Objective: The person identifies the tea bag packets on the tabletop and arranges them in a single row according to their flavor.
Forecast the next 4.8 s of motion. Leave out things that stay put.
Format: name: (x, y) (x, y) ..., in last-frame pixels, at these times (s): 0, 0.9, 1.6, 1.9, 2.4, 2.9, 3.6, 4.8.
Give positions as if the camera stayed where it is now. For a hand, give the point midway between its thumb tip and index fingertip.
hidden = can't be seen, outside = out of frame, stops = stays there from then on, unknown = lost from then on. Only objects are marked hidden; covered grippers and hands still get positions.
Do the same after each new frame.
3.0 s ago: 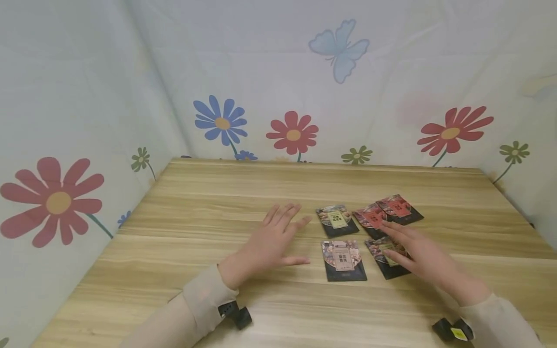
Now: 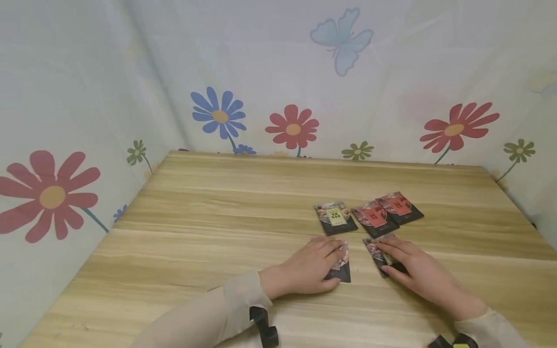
tea packet with pink label: (330, 261) (306, 256) (293, 254) (286, 251) (275, 247) (264, 243) (257, 241) (257, 242)
tea packet with yellow-green label: (389, 254) (389, 254) (389, 254) (389, 254) (389, 254) (389, 254) (389, 254) (379, 261)
left hand: (337, 261) (315, 259) (302, 256) (296, 253) (284, 249) (275, 246) (268, 245) (267, 245)
right hand: (370, 253) (371, 254) (371, 254) (371, 253) (371, 253) (371, 253) (371, 253) (359, 258)

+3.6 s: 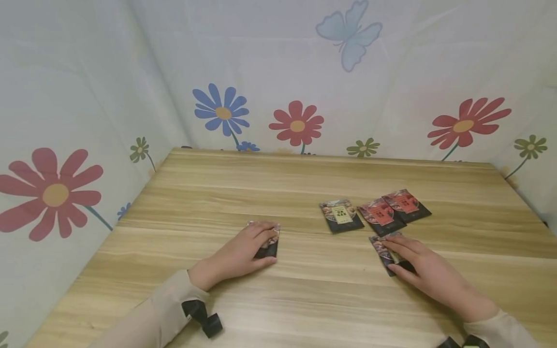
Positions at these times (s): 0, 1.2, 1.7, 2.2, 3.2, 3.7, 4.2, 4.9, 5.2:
tea packet with yellow-green label: (396, 253) (386, 260) (379, 261) (366, 261) (339, 260) (328, 255) (316, 250) (302, 246) (298, 243)
right hand: (378, 252) (365, 257) (357, 260) (346, 261) (320, 260) (309, 256) (298, 250) (285, 245) (282, 243)

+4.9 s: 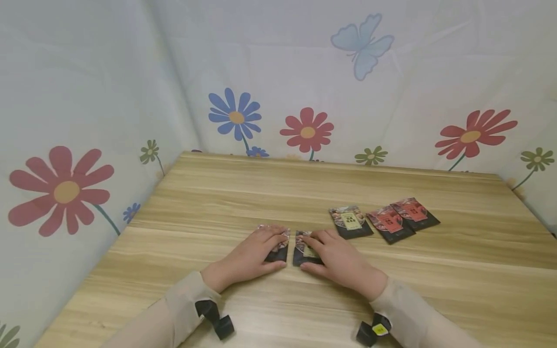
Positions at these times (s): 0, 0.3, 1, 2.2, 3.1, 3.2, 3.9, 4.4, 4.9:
tea packet with yellow-green label: (351, 221) (351, 221) (351, 221) (351, 222) (350, 225) (350, 226) (351, 231) (350, 236) (348, 241)
right hand: (296, 248) (292, 246) (292, 242) (332, 219) (332, 225) (332, 225) (332, 230) (331, 237) (329, 241)

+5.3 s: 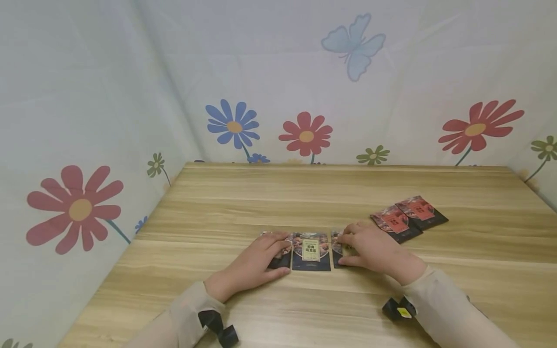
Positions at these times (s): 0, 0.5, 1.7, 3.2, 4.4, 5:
tea packet with red label: (396, 223) (396, 223) (396, 223) (395, 226) (391, 239) (388, 244)
right hand: (331, 249) (331, 252) (344, 234) (374, 224) (370, 237) (367, 240)

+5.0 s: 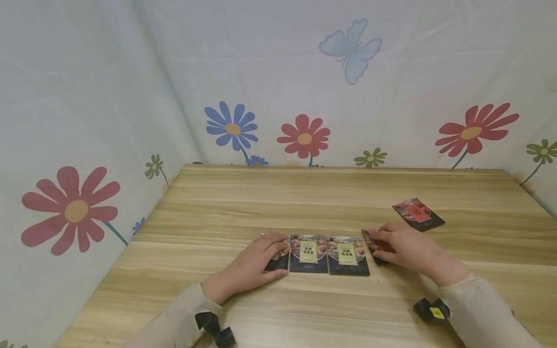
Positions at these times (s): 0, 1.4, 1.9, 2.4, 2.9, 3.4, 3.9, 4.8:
right hand: (365, 242) (359, 245) (369, 236) (392, 219) (398, 218) (394, 216) (398, 217) (399, 223)

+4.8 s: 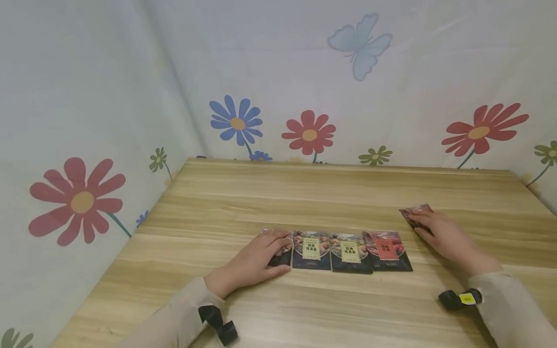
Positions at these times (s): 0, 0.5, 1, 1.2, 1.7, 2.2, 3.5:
tea packet with red label: (424, 222) (425, 227) (426, 233) (426, 234) (426, 240) (427, 245) (426, 248)
right hand: (402, 222) (402, 226) (402, 232) (402, 235) (400, 238) (400, 241) (398, 247)

